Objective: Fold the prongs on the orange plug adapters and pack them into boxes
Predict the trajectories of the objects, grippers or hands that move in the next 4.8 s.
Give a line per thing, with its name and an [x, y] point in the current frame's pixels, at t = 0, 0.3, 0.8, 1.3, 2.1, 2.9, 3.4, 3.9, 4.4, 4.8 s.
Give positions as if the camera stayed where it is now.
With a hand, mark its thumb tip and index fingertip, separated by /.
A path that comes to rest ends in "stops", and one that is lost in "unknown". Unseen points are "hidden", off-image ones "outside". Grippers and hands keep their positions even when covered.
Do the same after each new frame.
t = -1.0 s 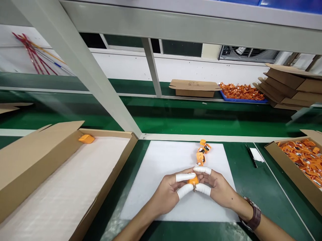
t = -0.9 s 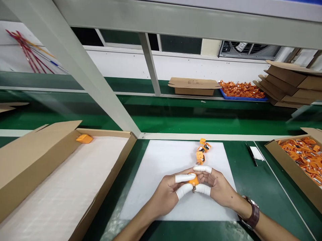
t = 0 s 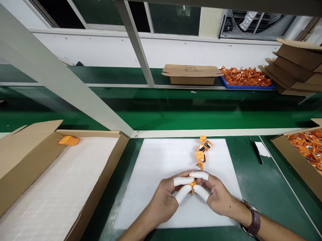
orange plug adapter: [193, 184] [190, 182] [191, 185] [193, 186] [192, 182] [193, 189] [194, 190] [190, 191] [191, 189] [191, 187]
left hand: [191, 188]/[198, 183] [186, 188]/[188, 175] [192, 192]/[190, 178] [193, 194]/[193, 177] [195, 192]/[195, 182] [195, 196]/[190, 191] [192, 198]/[194, 183] [194, 202]/[191, 184] [193, 198]/[191, 184] [192, 195]/[194, 182]
right hand: [194, 188]/[189, 177] [196, 187]/[192, 174] [195, 187]/[192, 177] [197, 189]/[192, 176] [192, 190]/[189, 176] [197, 192]/[191, 177] [197, 194]/[192, 176] [192, 198]/[189, 181] [194, 195]/[188, 179] [193, 192]/[188, 179]

